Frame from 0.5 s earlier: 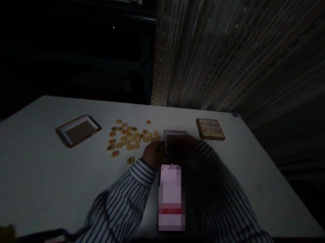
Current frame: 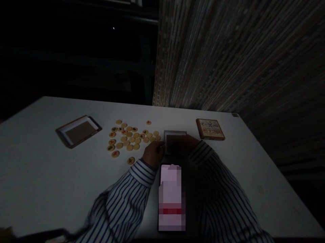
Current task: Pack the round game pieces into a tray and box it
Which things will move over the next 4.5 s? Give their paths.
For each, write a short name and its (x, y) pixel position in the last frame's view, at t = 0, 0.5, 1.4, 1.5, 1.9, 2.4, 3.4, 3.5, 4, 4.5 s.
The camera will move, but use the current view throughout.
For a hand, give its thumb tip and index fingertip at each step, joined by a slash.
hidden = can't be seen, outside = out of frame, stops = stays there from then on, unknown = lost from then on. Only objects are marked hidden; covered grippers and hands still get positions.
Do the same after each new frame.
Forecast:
round wooden game piece with black character: (137, 146) (137, 146) hidden hidden hidden (137, 146) (137, 145) (137, 145) (136, 141) (139, 139)
left hand: (163, 147)/(165, 143) (163, 147)/(165, 143) (148, 138)/(148, 134) (141, 138)/(141, 134) (133, 145)/(132, 141) (138, 148)/(135, 143) (138, 147)/(137, 142) (139, 147)/(137, 141) (138, 144)/(136, 138) (139, 143)/(138, 138)

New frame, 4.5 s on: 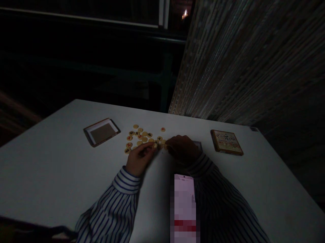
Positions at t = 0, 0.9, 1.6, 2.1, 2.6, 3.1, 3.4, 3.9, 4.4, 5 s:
left hand: (156, 149)/(154, 144) (154, 146)/(155, 144) (153, 146)/(154, 144) (134, 140)/(134, 137) (126, 143)/(128, 139) (125, 143)/(129, 139) (126, 143)/(130, 139) (129, 145)/(132, 140) (140, 152)/(140, 143) (141, 151)/(142, 145)
right hand: (169, 147)/(168, 147) (160, 150)/(158, 146) (158, 152)/(158, 149) (158, 159)/(159, 157) (157, 159)/(158, 157) (145, 154)/(146, 151) (145, 153)/(147, 151) (141, 150)/(144, 148) (141, 146)/(144, 146) (140, 147)/(143, 147)

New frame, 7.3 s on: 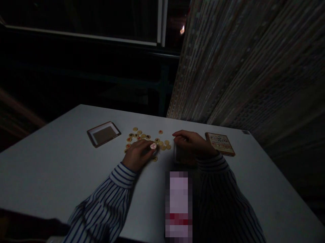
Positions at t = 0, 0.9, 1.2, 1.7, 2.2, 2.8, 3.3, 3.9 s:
round wooden game piece with red character: (153, 146) (172, 139) (177, 137) (180, 138) stops
left hand: (154, 149)/(155, 143) (174, 140)/(175, 136) (178, 140)/(179, 135) (181, 139)/(181, 135) (183, 141)/(184, 138) (182, 138)/(181, 138) stops
right hand: (175, 141)/(172, 137) (186, 136)/(183, 132) (186, 136)/(184, 137) (184, 138)/(184, 139) stops

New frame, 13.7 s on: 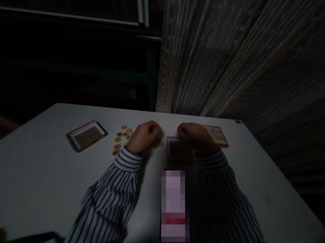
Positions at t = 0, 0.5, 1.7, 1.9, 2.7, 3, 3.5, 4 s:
left hand: (160, 129)/(160, 130) (157, 126)/(156, 127) (120, 138)/(121, 138) (119, 138)/(120, 139) (114, 137)/(114, 138) (116, 138)/(115, 137) (113, 137)/(111, 136) (108, 135)/(107, 134)
right hand: (180, 130)/(180, 132) (179, 129)/(177, 131) (176, 131)/(174, 132) (175, 132)/(173, 133) (176, 133)/(173, 132) (173, 135)/(170, 133) (169, 137)/(166, 136) (168, 138)/(164, 137)

